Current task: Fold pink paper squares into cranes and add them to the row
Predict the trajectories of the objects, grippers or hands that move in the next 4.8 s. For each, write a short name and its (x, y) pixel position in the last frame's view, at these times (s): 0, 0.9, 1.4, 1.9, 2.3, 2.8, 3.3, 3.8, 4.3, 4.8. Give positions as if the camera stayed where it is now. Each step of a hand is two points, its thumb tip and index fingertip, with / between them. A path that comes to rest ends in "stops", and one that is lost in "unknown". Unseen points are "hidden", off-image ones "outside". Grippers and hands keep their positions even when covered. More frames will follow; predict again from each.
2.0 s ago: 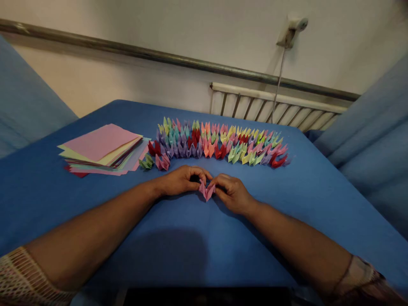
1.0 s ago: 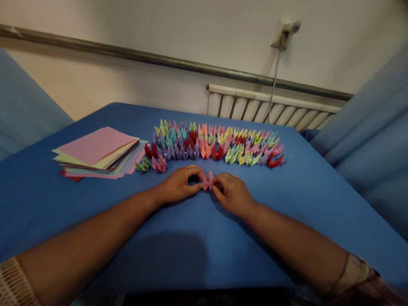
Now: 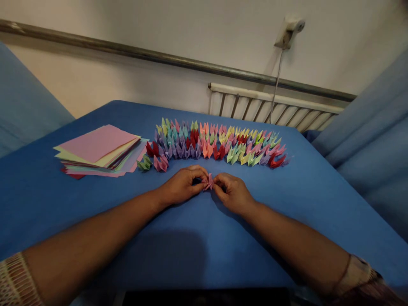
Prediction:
pink paper crane: (208, 183) (211, 182) (206, 180) (206, 181) (206, 182) (204, 189) stops
left hand: (209, 184)/(208, 188) (208, 184)/(210, 179) (207, 182)/(206, 185) (206, 181)/(206, 182) (204, 170)/(204, 167) (207, 178)/(207, 181) (207, 179)/(202, 184) (206, 173)/(208, 179) (207, 170)/(209, 172) (207, 173)/(208, 171)
right hand: (214, 185)/(212, 188) (216, 187)/(213, 186) (212, 187)/(212, 182) (211, 187)/(213, 183) (209, 187)/(211, 183) (211, 186)/(209, 189) (210, 188)/(208, 191) stops

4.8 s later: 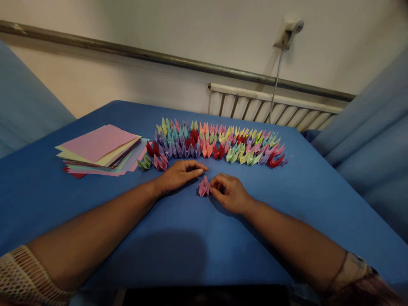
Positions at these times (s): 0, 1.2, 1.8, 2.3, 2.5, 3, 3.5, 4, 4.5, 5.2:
pink paper crane: (204, 187) (208, 182) (207, 182) (208, 182) (208, 180) (209, 176) (174, 165) (174, 166) (174, 165) (177, 161)
left hand: (206, 172)/(208, 171) (207, 178)/(205, 183) (207, 178)/(207, 181) (204, 173)/(199, 178) (204, 175)/(197, 181) (215, 207)/(198, 216) (223, 240)/(209, 244) (223, 232)/(208, 236) (222, 231)/(207, 235) (145, 141)/(140, 134)
right hand: (210, 189)/(211, 191) (214, 185)/(214, 189) (214, 185)/(213, 186) (214, 184)/(214, 187) (214, 183)/(215, 186) (213, 179)/(215, 182) (180, 166)/(182, 168) (182, 167)/(182, 168) (181, 169)/(183, 167) (224, 181)/(228, 181)

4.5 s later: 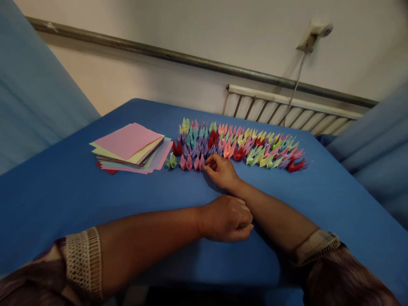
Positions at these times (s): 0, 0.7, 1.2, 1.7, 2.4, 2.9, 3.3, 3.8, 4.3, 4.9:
pink paper square: (128, 139) (128, 139) (136, 130) (124, 109) (261, 181) (262, 190) (253, 190) (254, 188) (252, 183) (243, 181)
left hand: (251, 228)/(238, 232) (180, 139)/(174, 132) (154, 146)/(142, 150) (132, 130)/(127, 133) (258, 178)/(242, 181) (255, 178)/(239, 183) (250, 178)/(238, 179) (251, 206)/(256, 172) (242, 193)/(242, 191) (234, 185)/(225, 186)
right hand: (204, 167)/(206, 165) (249, 181)/(251, 181) (245, 182)/(249, 180) (246, 181)/(250, 182) (283, 162)/(270, 173) (283, 170)/(271, 177) (269, 186)/(271, 185) (265, 184)/(269, 183) (265, 176)/(268, 178) (260, 185)/(262, 181)

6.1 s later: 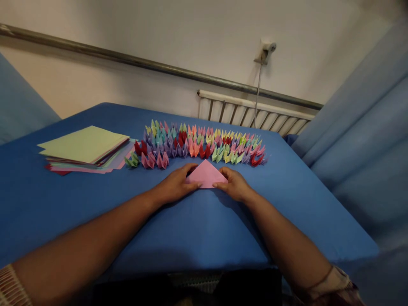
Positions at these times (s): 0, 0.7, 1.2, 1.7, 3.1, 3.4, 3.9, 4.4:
left hand: (202, 184)/(201, 168) (202, 179)/(194, 185) (200, 179)/(197, 181) (194, 177)/(193, 174) (218, 196)/(212, 171) (212, 199)/(206, 174) (213, 203)/(210, 176) (210, 203)/(203, 176)
right hand: (214, 186)/(216, 179) (215, 178)/(224, 187) (216, 177)/(224, 184) (219, 174)/(219, 166) (204, 202)/(199, 179) (199, 208)/(204, 178) (208, 189)/(217, 172) (202, 183)/(210, 168)

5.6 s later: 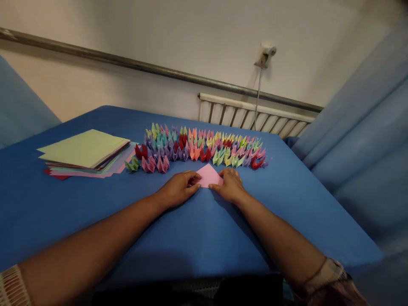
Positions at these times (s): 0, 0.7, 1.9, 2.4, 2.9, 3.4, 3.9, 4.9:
pink paper square: (208, 177) (211, 197) (209, 184) (207, 184) (206, 185) (203, 181) (207, 187) (207, 189)
left hand: (200, 187)/(203, 181) (199, 192)/(199, 193) (198, 190)/(197, 187) (194, 192)/(197, 192) (198, 190)/(194, 184) (200, 178)/(198, 182) (204, 184)/(199, 189) (203, 185)/(195, 193)
right hand: (211, 185)/(219, 176) (212, 183)/(209, 185) unknown

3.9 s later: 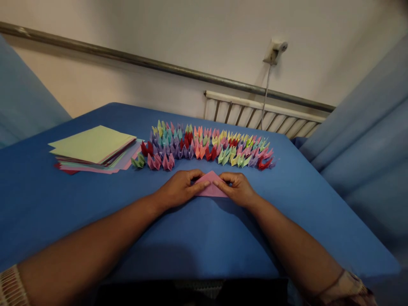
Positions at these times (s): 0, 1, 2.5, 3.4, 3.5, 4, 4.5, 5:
pink paper square: (212, 185) (212, 187) (216, 178) (217, 177) (217, 177) (207, 181) stops
left hand: (209, 183)/(204, 188) (208, 184)/(200, 191) (214, 216)/(215, 186) (213, 216)/(218, 187) (214, 217)/(218, 185) (209, 214)/(198, 181) (225, 212)/(222, 177) (213, 212)/(213, 182)
right hand: (214, 183)/(220, 191) (214, 183)/(221, 191) (203, 199)/(207, 180) (199, 193)/(207, 175) (197, 188)/(204, 173) (204, 193)/(211, 174) (202, 198)/(205, 175) (209, 189)/(213, 173)

